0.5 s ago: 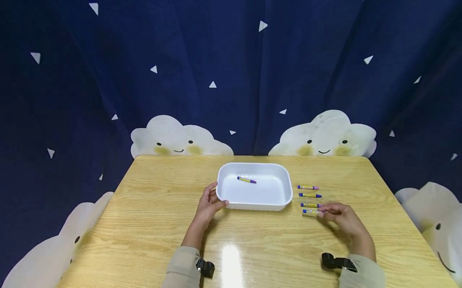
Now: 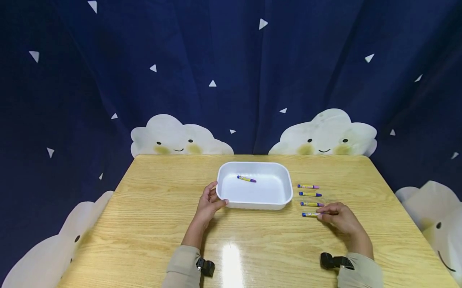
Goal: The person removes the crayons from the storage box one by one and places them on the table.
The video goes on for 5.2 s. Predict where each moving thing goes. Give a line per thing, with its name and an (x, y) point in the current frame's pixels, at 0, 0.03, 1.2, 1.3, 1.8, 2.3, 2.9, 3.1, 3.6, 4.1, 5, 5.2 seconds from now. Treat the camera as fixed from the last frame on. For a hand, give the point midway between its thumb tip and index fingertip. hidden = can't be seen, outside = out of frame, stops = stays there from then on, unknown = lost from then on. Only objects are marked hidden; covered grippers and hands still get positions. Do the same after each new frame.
right hand: (319, 214) (319, 214) (313, 194) (310, 192) (287, 180) (269, 175) (258, 173) (255, 173) (251, 176) (251, 181) stops

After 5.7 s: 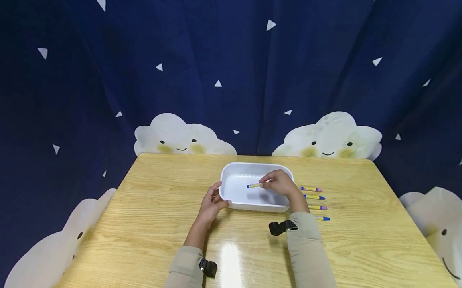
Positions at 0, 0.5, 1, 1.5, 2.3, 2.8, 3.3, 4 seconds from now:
purple crayon with yellow wrapper: (258, 185) (268, 188) (279, 192) (292, 196) (311, 210) (319, 220) (321, 229) (321, 230)
right hand: (263, 184) (273, 188) (285, 191) (299, 196) (318, 210) (327, 220) (325, 229) (333, 213)

